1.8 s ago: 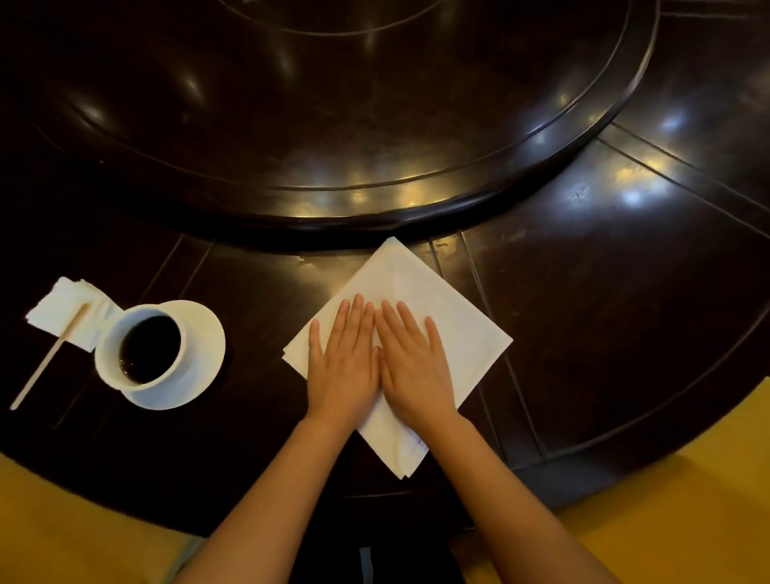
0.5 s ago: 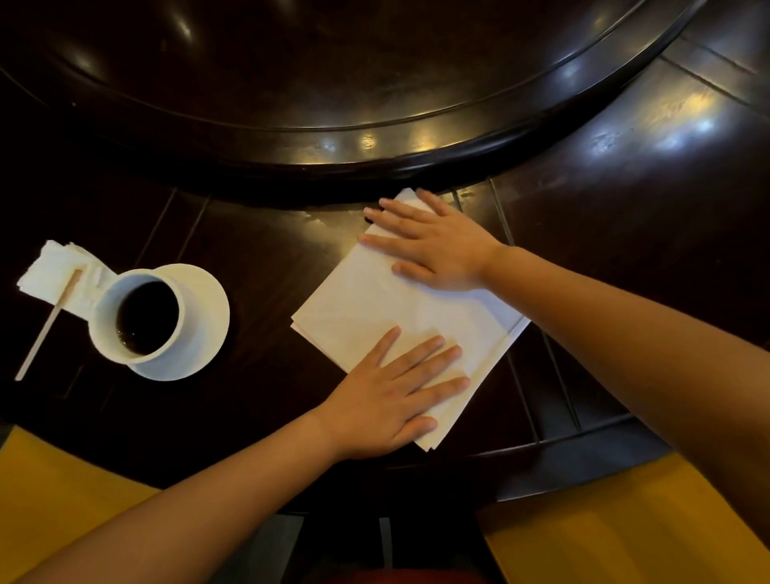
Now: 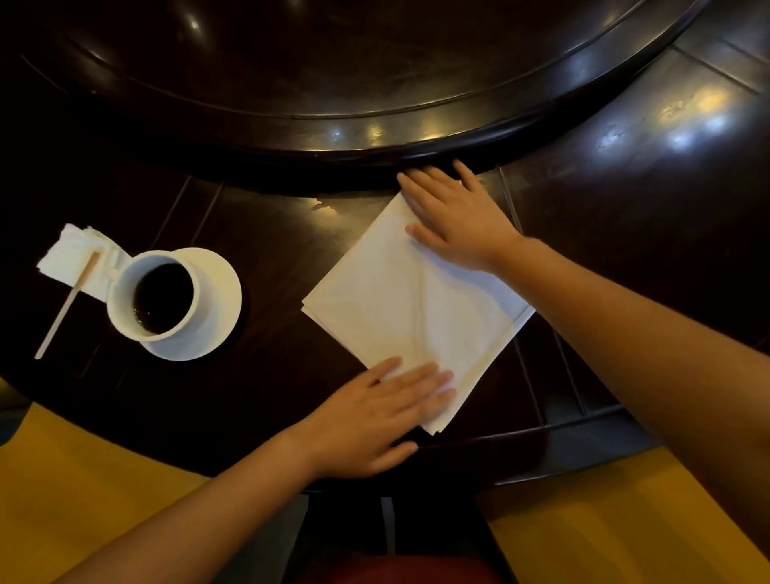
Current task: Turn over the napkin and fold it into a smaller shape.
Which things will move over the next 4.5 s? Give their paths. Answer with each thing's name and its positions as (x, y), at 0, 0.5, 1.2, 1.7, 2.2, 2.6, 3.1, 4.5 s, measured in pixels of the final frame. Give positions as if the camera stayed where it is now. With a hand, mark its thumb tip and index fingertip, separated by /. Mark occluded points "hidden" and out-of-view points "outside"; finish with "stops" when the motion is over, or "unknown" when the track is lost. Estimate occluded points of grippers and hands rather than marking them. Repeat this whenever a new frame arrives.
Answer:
white cloth napkin: (417, 307) (429, 298) (429, 303) (417, 297) (419, 285) (418, 286) (421, 289) (412, 294)
left hand: (411, 435)/(440, 376) (398, 385)/(414, 343) (376, 361)/(381, 350) (349, 326)/(353, 311) (364, 269)/(366, 259) (367, 274)/(362, 246) (430, 275)/(426, 225) (346, 362)/(341, 309)
right hand: (411, 236)/(404, 185) (466, 378)/(455, 351) (485, 358)/(480, 351) (496, 333)/(493, 324) (476, 269)/(483, 268) (466, 265)/(485, 279) (473, 268)/(485, 243) (405, 293)/(402, 246)

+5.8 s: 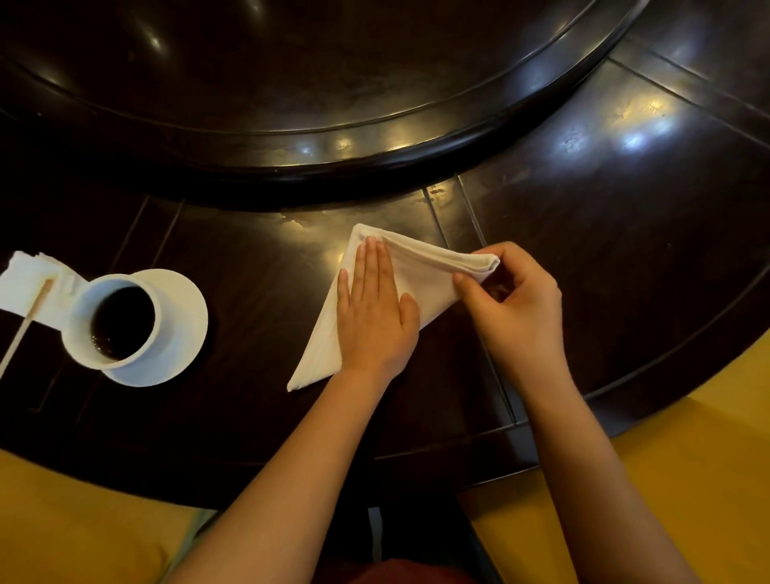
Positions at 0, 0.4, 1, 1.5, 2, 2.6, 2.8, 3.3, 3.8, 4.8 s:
white cloth napkin: (385, 296) (380, 294) (358, 301) (352, 308) (354, 307) (353, 312) (351, 329) (346, 334) (308, 340) (250, 344)
left hand: (397, 289)/(378, 241) (331, 210)/(372, 252) (355, 242)/(354, 241) (351, 247)/(355, 243) (370, 274)/(370, 232) (321, 374)/(329, 328) (320, 409)/(322, 358) (375, 413)/(352, 357) (339, 411)/(312, 362) (282, 413)/(261, 367)
right hand: (458, 276)/(460, 268) (453, 266)/(452, 258) (323, 359)/(329, 356) (372, 312)/(379, 262) (369, 318)/(374, 271) (370, 323)/(376, 273) (366, 343)/(375, 293) (368, 340)/(348, 295) (322, 344)/(301, 301) (266, 353)/(243, 311)

